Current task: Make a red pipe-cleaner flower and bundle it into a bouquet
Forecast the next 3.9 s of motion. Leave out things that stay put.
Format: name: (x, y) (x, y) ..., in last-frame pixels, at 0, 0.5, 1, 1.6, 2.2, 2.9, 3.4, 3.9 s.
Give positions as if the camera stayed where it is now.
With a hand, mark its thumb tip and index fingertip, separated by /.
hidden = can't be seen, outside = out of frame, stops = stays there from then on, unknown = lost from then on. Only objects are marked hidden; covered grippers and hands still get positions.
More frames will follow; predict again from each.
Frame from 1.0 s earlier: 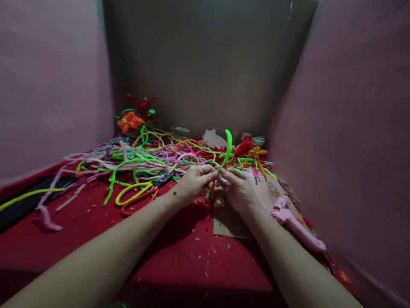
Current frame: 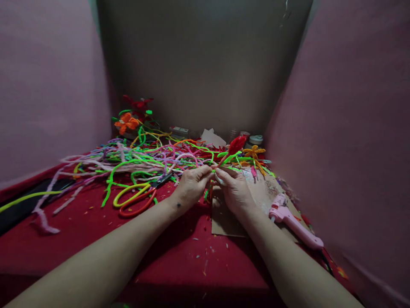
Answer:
red pipe-cleaner flower with green leaf: (227, 157) (226, 158) (227, 160) (228, 161) (228, 161) (227, 167) (230, 163) (228, 162)
left hand: (214, 175)/(214, 182) (216, 173)/(216, 180) (212, 177)/(216, 179) (218, 175)/(218, 181) (219, 174)/(216, 182) (217, 181)/(217, 184) stops

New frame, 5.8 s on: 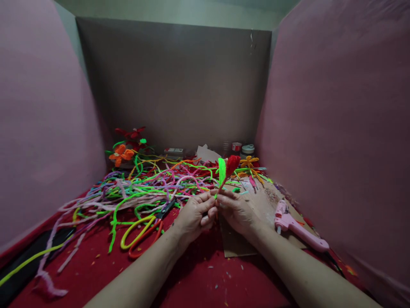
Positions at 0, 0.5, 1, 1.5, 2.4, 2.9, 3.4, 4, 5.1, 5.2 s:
red pipe-cleaner flower with green leaf: (224, 180) (225, 180) (216, 186) (213, 189) (217, 187) (221, 183) (222, 183) (221, 184) (227, 183) (228, 182)
left hand: (217, 197)/(219, 199) (220, 199)/(220, 207) (205, 188)/(203, 179) (203, 196)/(208, 201) (191, 192)/(195, 194) (205, 189)/(201, 196) (207, 193)/(205, 195) (206, 199)/(201, 193) (213, 193)/(213, 199) (217, 201)/(217, 199)
right hand: (218, 199)/(216, 192) (218, 200)/(217, 195) (218, 208)/(214, 206) (216, 216)/(215, 219) (217, 211)/(212, 211) (219, 202)/(213, 197) (218, 200)/(213, 197) (217, 201)/(213, 198) (220, 195)/(218, 192) (219, 196)/(218, 194)

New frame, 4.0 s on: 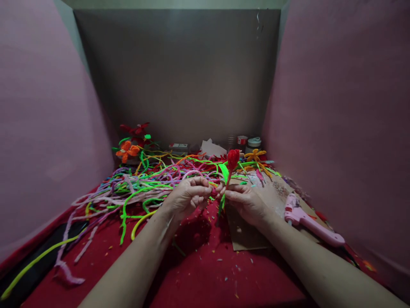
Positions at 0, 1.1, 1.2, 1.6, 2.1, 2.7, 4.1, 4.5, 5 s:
left hand: (213, 192)/(208, 186) (220, 187)/(220, 192) (224, 194)/(224, 192) (219, 195)/(222, 200) (225, 192)/(219, 198) (222, 197)/(221, 202) (223, 193)/(219, 203) (225, 191)/(223, 200) (225, 193)/(226, 198)

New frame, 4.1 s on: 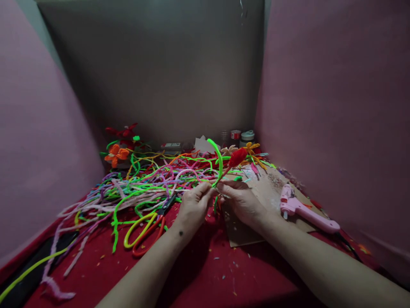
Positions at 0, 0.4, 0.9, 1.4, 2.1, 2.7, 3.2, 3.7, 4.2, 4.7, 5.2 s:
left hand: (216, 190)/(212, 201) (217, 188)/(216, 198) (218, 191)/(219, 196) (216, 193)/(218, 197) (217, 191)/(219, 192) (213, 196)/(217, 198) (219, 190)/(218, 199) (218, 191)/(218, 198) (212, 184)/(218, 193) (214, 187)/(213, 189) (213, 195)/(216, 195)
right hand: (217, 188)/(214, 186) (218, 190)/(218, 188) (218, 191)/(213, 187) (217, 189)/(212, 188) (217, 189)/(212, 193) (216, 188)/(215, 195) (217, 186)/(214, 195) (218, 190)/(213, 192) (220, 187)/(217, 188) (220, 188)/(217, 185) (217, 190)/(215, 189)

